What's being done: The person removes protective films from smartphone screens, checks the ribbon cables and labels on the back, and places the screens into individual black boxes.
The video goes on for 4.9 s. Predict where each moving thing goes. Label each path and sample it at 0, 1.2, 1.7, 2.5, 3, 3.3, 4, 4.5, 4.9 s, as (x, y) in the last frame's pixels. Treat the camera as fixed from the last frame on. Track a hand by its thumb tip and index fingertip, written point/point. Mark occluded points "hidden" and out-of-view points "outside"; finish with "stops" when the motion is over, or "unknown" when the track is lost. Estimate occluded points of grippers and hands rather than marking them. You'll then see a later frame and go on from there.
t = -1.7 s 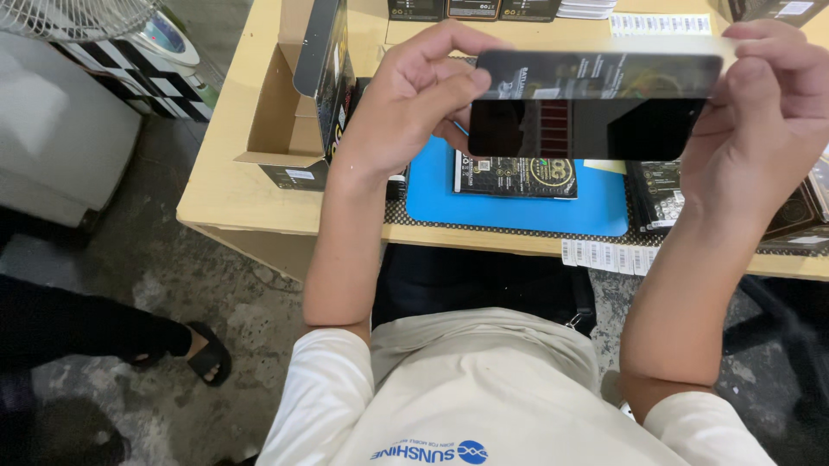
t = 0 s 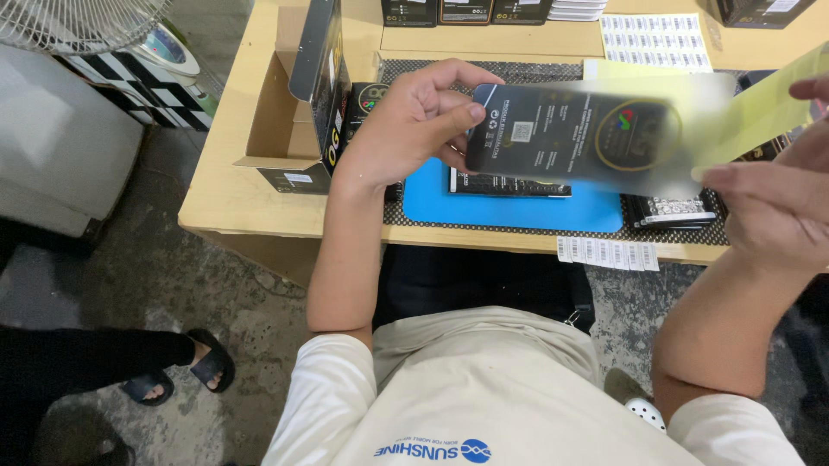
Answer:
smartphone screen with ribbon cable: (576, 135) (572, 64) (567, 44) (589, 63) (582, 66) (569, 61) (569, 68) (568, 80) (535, 100)
clear printed protective film: (596, 132) (572, 64) (567, 44) (589, 63) (582, 66) (569, 61) (569, 68) (568, 80) (535, 100)
left hand: (483, 109)/(499, 91) (484, 140)/(478, 105) (498, 139)/(479, 105) (535, 171)/(524, 124) (536, 170)/(523, 120) (534, 166)/(515, 122) (535, 171)/(517, 130) (538, 178)/(519, 130) (538, 174)/(516, 107)
right hand: (721, 152)/(716, 172) (591, 136)/(598, 66) (546, 144)/(542, 116) (592, 115)/(560, 129) (630, 93)/(567, 129) (651, 83)/(591, 40) (667, 49)/(600, 21) (561, 155)/(564, 136) (535, 167)/(544, 142)

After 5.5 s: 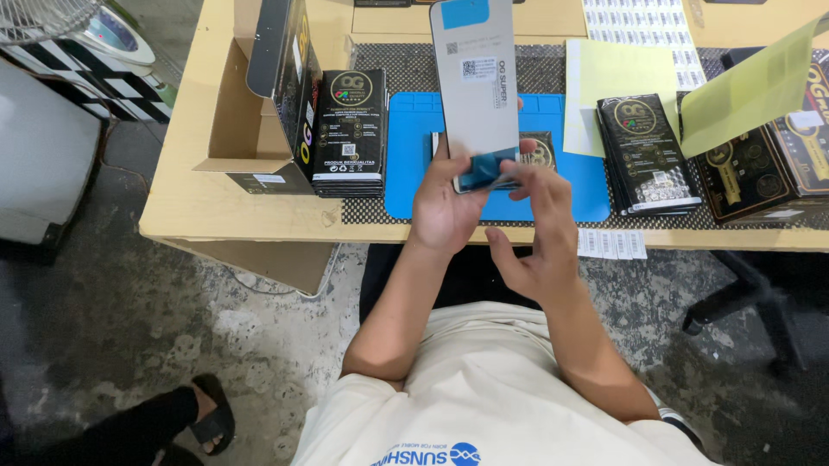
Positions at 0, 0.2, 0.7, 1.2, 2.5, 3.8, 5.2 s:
smartphone screen with ribbon cable: (477, 91) (488, 103) (518, 151) (520, 148) (519, 137) (528, 147) (738, 201)
flat black OG screen box: (525, 151) (525, 151) (525, 151) (525, 151) (525, 151) (525, 151) (509, 182)
small white barcode sticker: hidden hidden hidden (628, 246) (511, 155) (518, 159) hidden
left hand: (474, 155)/(487, 101) (493, 202)/(499, 125) (495, 234)/(510, 158) (497, 231)/(519, 152) (501, 214)/(506, 151) (515, 230)/(520, 158) (536, 221)/(546, 142)
right hand: (491, 225)/(535, 173) (500, 261)/(493, 256) (656, 268)/(663, 249) (662, 263)/(641, 252) (499, 151)/(516, 147) (589, 309)/(590, 207) (694, 224)/(717, 193)

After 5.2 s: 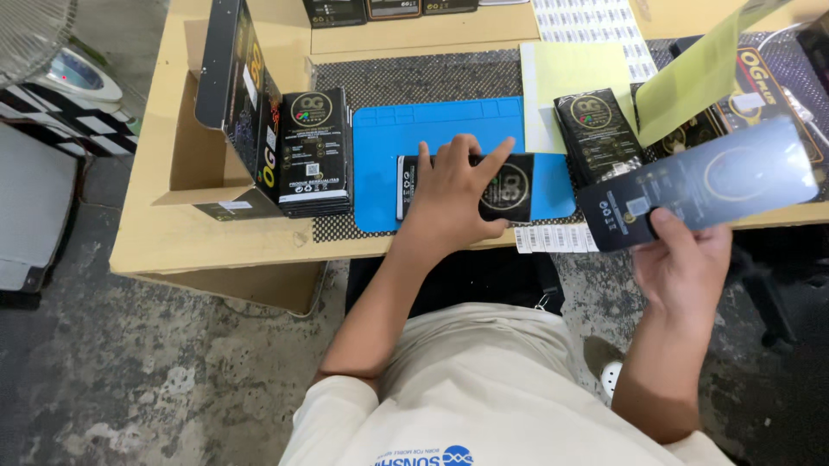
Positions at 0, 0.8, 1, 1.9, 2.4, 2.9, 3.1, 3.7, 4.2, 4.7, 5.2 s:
smartphone screen with ribbon cable: (697, 184) (672, 118) (659, 123) hidden hidden hidden hidden hidden hidden hidden hidden
clear printed protective film: (697, 184) (672, 118) (659, 123) hidden hidden hidden hidden hidden hidden hidden hidden
flat black OG screen box: (469, 188) (496, 212) (500, 202) (587, 137) (638, 107) (606, 133) (605, 136) (583, 146) stops
flat black OG screen box: (312, 144) (312, 144) (312, 144) (312, 144) (312, 144) (312, 144) (312, 144) (312, 144) (312, 144) (316, 160) (348, 188)
left hand: (508, 221)/(508, 143) (535, 247)/(516, 148) (543, 231)/(509, 138) (614, 180)/(546, 68) (610, 184)/(589, 121) (601, 206)/(588, 167) (600, 214)/(591, 171) (522, 236)/(526, 205) (350, 227)/(303, 178) (343, 225)/(321, 199) (330, 248)/(322, 244)
right hand: (658, 210)/(678, 178) (623, 157)/(654, 131) (591, 159)/(603, 135) (546, 224)/(573, 186) (650, 146)/(668, 111) (628, 157)/(639, 139) (626, 160)/(640, 143) (608, 184)/(624, 157) (352, 205)/(347, 159) (352, 203)/(344, 167) (410, 168)/(420, 129)

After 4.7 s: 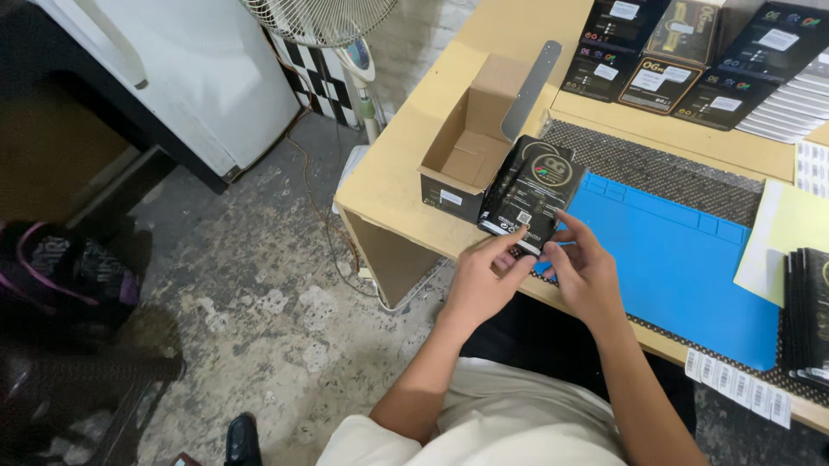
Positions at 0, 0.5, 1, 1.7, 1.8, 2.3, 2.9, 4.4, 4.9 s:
flat black OG screen box: (535, 197) (548, 231) (693, 291) (726, 284) (711, 272) (697, 256) stops
smartphone screen with ribbon cable: hidden hidden hidden (821, 351) outside (810, 339) (784, 200) (818, 238) (827, 232)
left hand: (536, 259)/(527, 229) (500, 270)/(496, 264) (655, 324)/(644, 221) (651, 298)/(675, 222) (642, 291)/(659, 213) (694, 298)/(732, 278) (689, 292)/(715, 197) (740, 313)/(759, 216) (754, 310)/(773, 212)
right hand: (550, 245)/(558, 213) (618, 243)/(647, 215) (788, 343)/(790, 338) outside outside outside (775, 279)/outside (731, 342)/outside (738, 345)/outside

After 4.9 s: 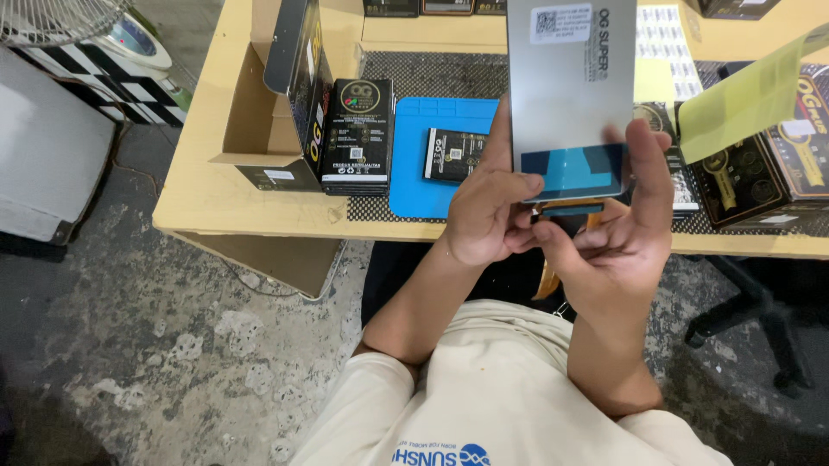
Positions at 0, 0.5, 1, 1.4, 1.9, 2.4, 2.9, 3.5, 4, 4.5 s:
smartphone screen with ribbon cable: (570, 88) (571, 91) (598, 95) (598, 102) (583, 97) (547, 82) (552, 62) (527, 62) (518, 77) (525, 81)
left hand: (540, 183)/(537, 84) (540, 184)/(527, 87) (547, 195)/(542, 88) (551, 203)/(535, 93) (541, 204)/(532, 86) (510, 169)/(488, 67) (514, 109)/(512, 1) (506, 113)/(524, 42) (501, 151)/(522, 71) (507, 157)/(524, 73)
right hand: (542, 219)/(640, 132) (540, 220)/(634, 137) (555, 223)/(666, 133) (552, 224)/(674, 130) (600, 222)/(664, 125) (577, 230)/(640, 150) (539, 246)/(578, 185) (535, 253)/(528, 226) (529, 234)/(532, 221) (559, 258)/(551, 221)

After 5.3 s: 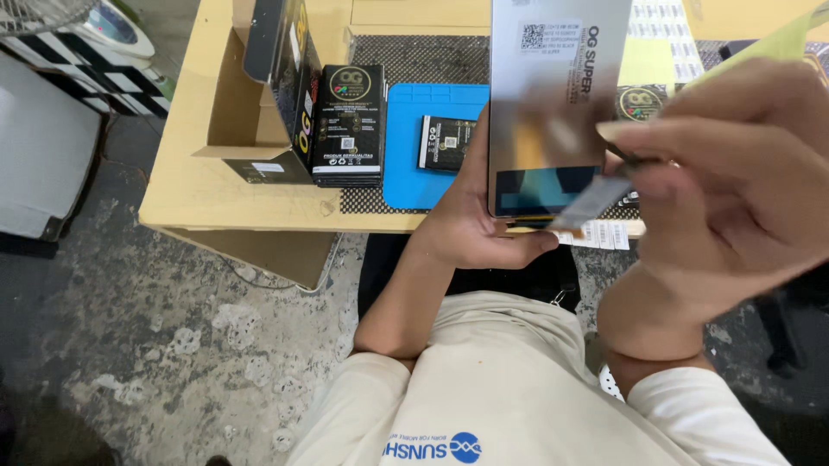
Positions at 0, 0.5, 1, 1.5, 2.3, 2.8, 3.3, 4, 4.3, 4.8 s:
smartphone screen with ribbon cable: (554, 93) (543, 96) (579, 136) (560, 99) (597, 83) (581, 107) (555, 94) (562, 98) (560, 98) (587, 76)
clear printed protective film: hidden hidden hidden hidden (597, 83) (581, 107) (555, 94) (547, 162) (530, 171) (541, 186)
left hand: (565, 239)/(511, 97) (553, 215)/(508, 100) (563, 283)/(538, 178) (565, 215)/(553, 128) (544, 208)/(525, 157) (505, 196)/(508, 185) (486, 179)/(482, 162) (472, 139)/(474, 114) (462, 131)/(466, 102) (462, 118)/(463, 74)
right hand: (652, 169)/(627, 127) (566, 234)/(674, 186) (596, 256)/(696, 185) (590, 218)/(652, 137) (602, 129)/(597, 93) (701, 55)/(699, 47) (660, 64)/(659, 71) (610, 194)/(614, 184) (612, 203)/(614, 193) (646, 206)/(655, 195)

